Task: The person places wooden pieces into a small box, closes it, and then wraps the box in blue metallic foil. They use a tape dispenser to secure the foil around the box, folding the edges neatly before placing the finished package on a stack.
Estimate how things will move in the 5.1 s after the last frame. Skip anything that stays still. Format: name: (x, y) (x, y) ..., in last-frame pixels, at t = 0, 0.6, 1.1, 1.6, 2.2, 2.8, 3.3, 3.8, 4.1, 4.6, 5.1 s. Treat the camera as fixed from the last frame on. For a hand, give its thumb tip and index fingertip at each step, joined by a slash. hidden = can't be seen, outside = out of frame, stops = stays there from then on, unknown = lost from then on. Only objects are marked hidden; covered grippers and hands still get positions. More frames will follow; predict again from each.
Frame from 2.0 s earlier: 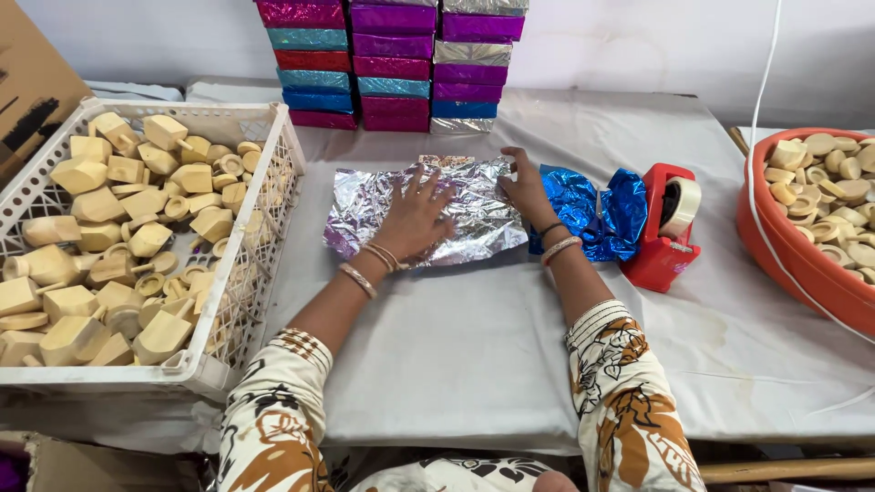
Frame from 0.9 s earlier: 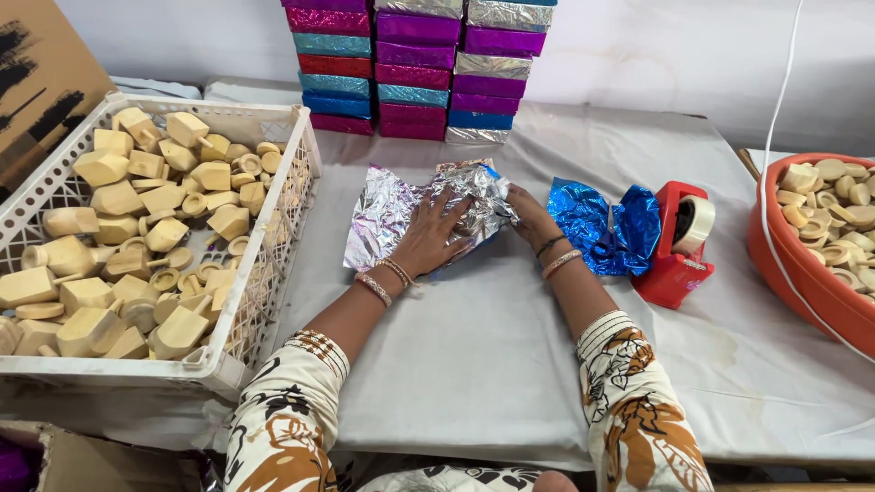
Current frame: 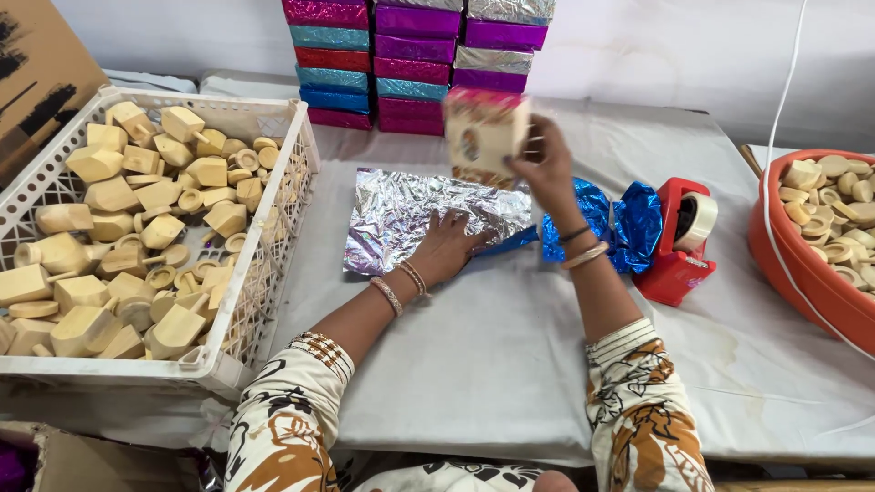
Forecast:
blue and silver foil sheet: (440, 219) (434, 229) (440, 230) (440, 230) (435, 232) (438, 232) (422, 234) stops
small printed cardboard box: (485, 137) (442, 211) (442, 212) (441, 221) (446, 225) (447, 225) (439, 226) (432, 227) stops
left hand: (477, 249)/(492, 234) (483, 278)/(486, 274) (430, 209)/(410, 185) (431, 222)/(417, 192) (442, 234)/(424, 195) (444, 234)/(424, 197) (440, 235)/(421, 199) (429, 222)/(420, 194) (427, 191)/(436, 175) (438, 221)/(447, 189) (439, 224)/(452, 195)
right hand: (510, 154)/(526, 119) (475, 227)/(465, 211) (460, 211)/(469, 179) (461, 219)/(460, 185) (477, 208)/(478, 178) (522, 206)/(519, 185) (457, 182)/(464, 171) (441, 198)/(440, 189) (433, 218)/(439, 192) (479, 172)/(478, 167) (463, 170)/(464, 178)

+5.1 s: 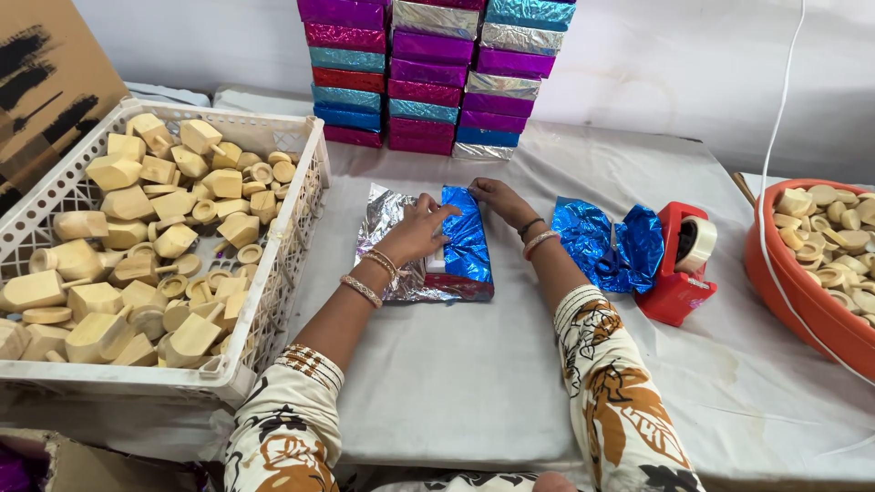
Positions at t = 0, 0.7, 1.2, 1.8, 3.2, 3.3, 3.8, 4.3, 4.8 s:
blue and silver foil sheet: (431, 246) (443, 234) stops
small printed cardboard box: (440, 245) (452, 231) stops
left hand: (446, 243)/(459, 214) (457, 229)/(462, 206) (461, 227)/(460, 203) (459, 227)/(458, 199) (455, 217)/(466, 201) (455, 215)/(466, 200) (458, 215)/(466, 201) (454, 209)/(466, 200) (398, 212)/(369, 184)
right hand: (469, 190)/(469, 198) (484, 176)/(490, 170) (472, 258)/(465, 205) (473, 264)/(466, 230) (484, 219)/(482, 202) (479, 233)/(474, 206) (476, 235)/(463, 215) (469, 250)/(461, 219) (469, 254)/(460, 201)

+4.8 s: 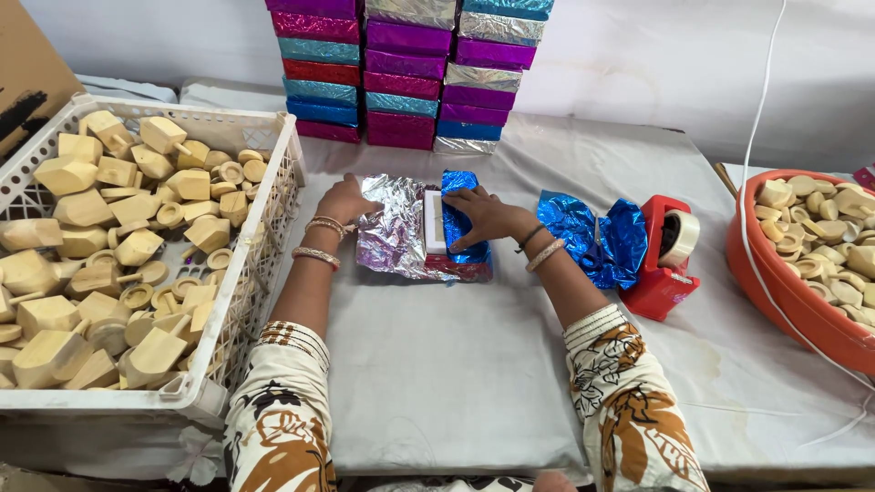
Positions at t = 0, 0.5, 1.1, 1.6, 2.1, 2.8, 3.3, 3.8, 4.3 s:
blue and silver foil sheet: (427, 228) (431, 230) (429, 228) (429, 229) (427, 230) (423, 228) (424, 225) (450, 230) (449, 231)
left hand: (380, 210)/(348, 182) (438, 216)/(441, 205) (434, 213)/(424, 213) (433, 218)/(422, 214) (427, 213)/(422, 204) (390, 186)/(367, 171) (386, 184)/(385, 192) (445, 176)/(442, 189) (450, 183)/(447, 200)
right hand: (454, 252)/(443, 197) (455, 255)/(441, 199) (453, 255)/(440, 199) (447, 224)/(440, 198) (445, 234)/(442, 199) (446, 247)/(440, 199) (445, 253)/(442, 200) (452, 247)/(443, 190) (458, 239)/(449, 190)

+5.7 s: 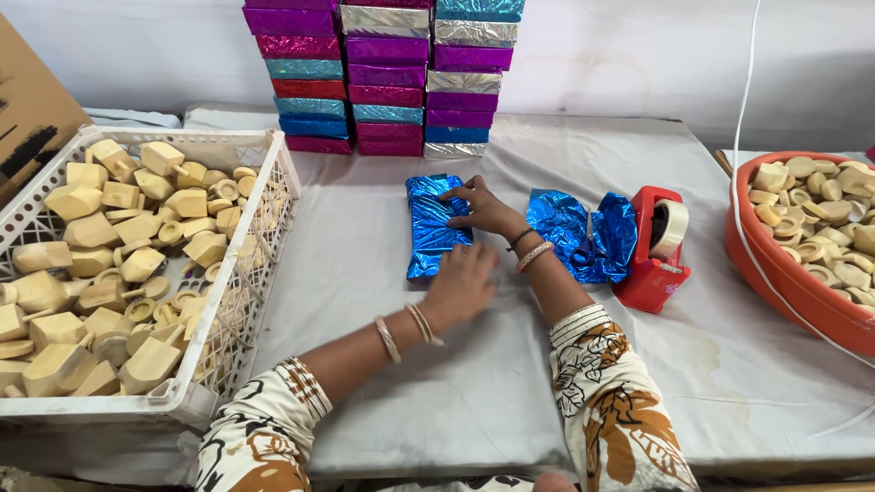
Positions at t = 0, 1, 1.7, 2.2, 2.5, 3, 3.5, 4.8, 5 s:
left hand: (484, 272)/(486, 246) (420, 173)/(414, 183) (424, 181)/(425, 181) (427, 183)/(429, 185) (429, 180)/(425, 181) (420, 180)/(424, 182) (415, 171)/(413, 170) (456, 246)/(451, 208) (452, 246)/(446, 207)
right hand: (450, 226)/(441, 199) (454, 227)/(450, 186) (453, 225)/(456, 177) (454, 225)/(456, 181) (454, 226)/(454, 173) (455, 228)/(451, 197) (450, 229)/(451, 196) (542, 180)/(543, 175) (640, 199)/(642, 204)

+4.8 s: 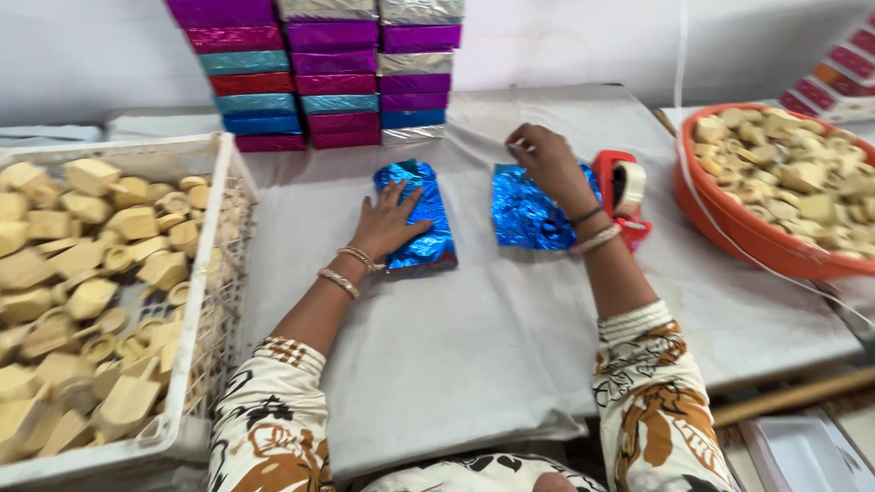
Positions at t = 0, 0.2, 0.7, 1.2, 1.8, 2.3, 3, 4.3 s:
strip of clear tape: hidden hidden (641, 215) (642, 212) (644, 230) (629, 255) (655, 249) (436, 199)
right hand: (508, 150)/(508, 144) (603, 158)/(605, 164) (648, 216)/(659, 229) (646, 209)/(643, 213) (650, 233)/(659, 230) (637, 248)/(637, 250) (660, 250)/(659, 256) (434, 203)/(440, 196)

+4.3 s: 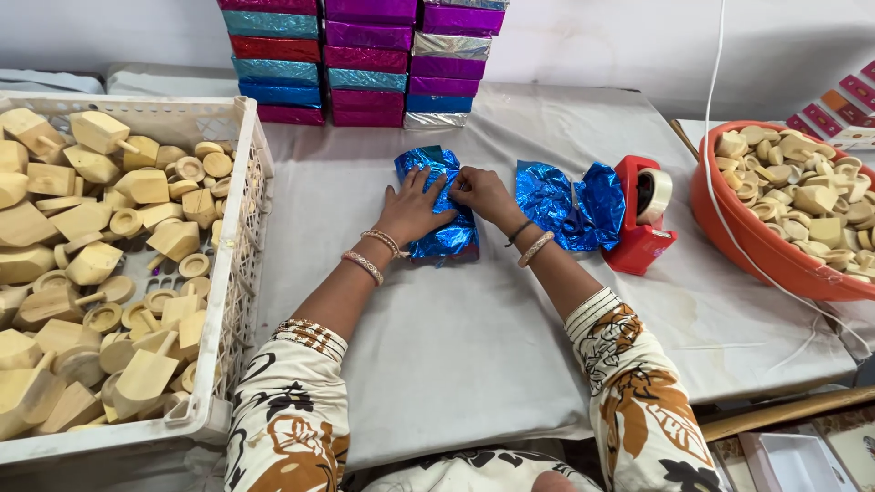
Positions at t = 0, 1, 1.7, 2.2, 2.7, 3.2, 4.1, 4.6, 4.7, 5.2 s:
blue and silver foil sheet: (437, 204) (441, 203) (444, 161) (444, 169) (451, 168) stops
left hand: (455, 217)/(444, 175) (445, 200)/(424, 152) (436, 135)/(397, 104) (449, 137)/(422, 98) (458, 145)/(435, 94) (463, 152)/(443, 94) (463, 149)/(444, 92) (462, 141)/(440, 97) (458, 139)/(438, 96) (454, 139)/(434, 97)
right hand: (450, 192)/(457, 186) (450, 184)/(462, 180) (457, 151)/(473, 124) (466, 148)/(481, 122) (492, 140)/(484, 128) (481, 123)/(481, 115) (483, 113)/(484, 108) (484, 115)/(490, 98) (484, 113)/(493, 95) (483, 126)/(489, 105)

